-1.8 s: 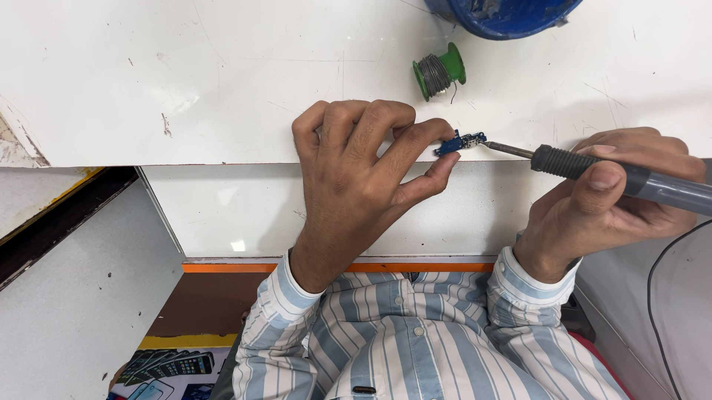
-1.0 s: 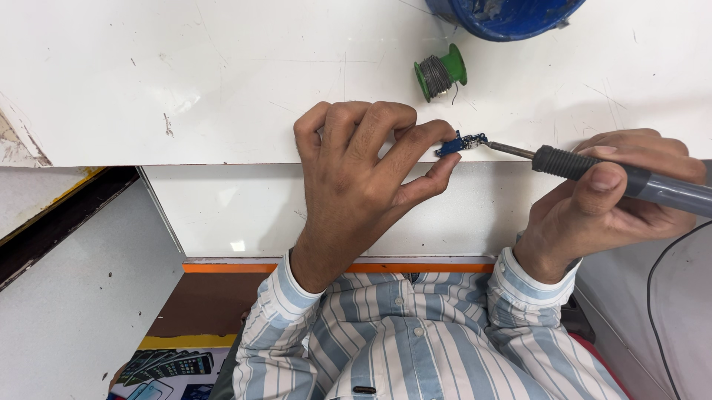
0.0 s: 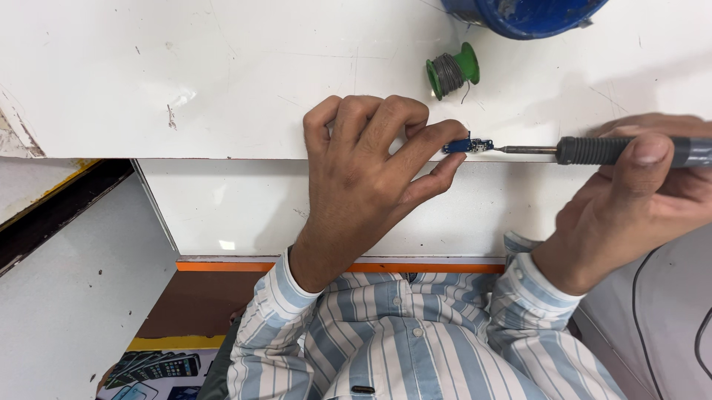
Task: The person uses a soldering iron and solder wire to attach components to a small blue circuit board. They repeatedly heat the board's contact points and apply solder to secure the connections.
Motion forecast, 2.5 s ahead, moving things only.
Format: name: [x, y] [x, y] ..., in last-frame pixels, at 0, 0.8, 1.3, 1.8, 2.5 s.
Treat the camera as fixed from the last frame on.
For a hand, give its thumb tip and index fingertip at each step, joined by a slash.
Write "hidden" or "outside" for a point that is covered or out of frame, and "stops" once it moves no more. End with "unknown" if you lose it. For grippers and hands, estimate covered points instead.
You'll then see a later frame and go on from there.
small blue circuit board: [467, 146] [480, 153] [473, 146] [479, 146] [480, 146]
gray soldering iron: [625, 151] [612, 125] [616, 130] [620, 129] [622, 130]
left hand: [465, 166]/[451, 138] [464, 160]/[477, 135] [470, 159]/[465, 137] [475, 157]/[471, 133] [475, 154]/[472, 133]
right hand: [630, 143]/[616, 148] [599, 115]/[617, 115] [600, 116]/[618, 110] [602, 119]/[621, 110] [605, 121]/[622, 111]

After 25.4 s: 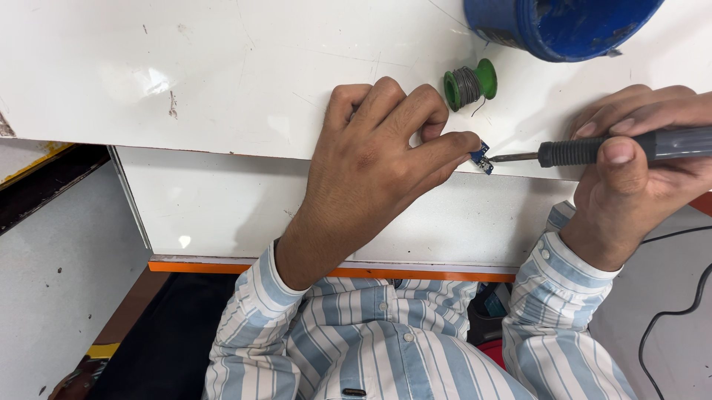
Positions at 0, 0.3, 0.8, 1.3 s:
left hand: [462, 157]/[466, 145] [460, 160]/[463, 143] [459, 164]/[463, 144] [474, 187]/[453, 138]

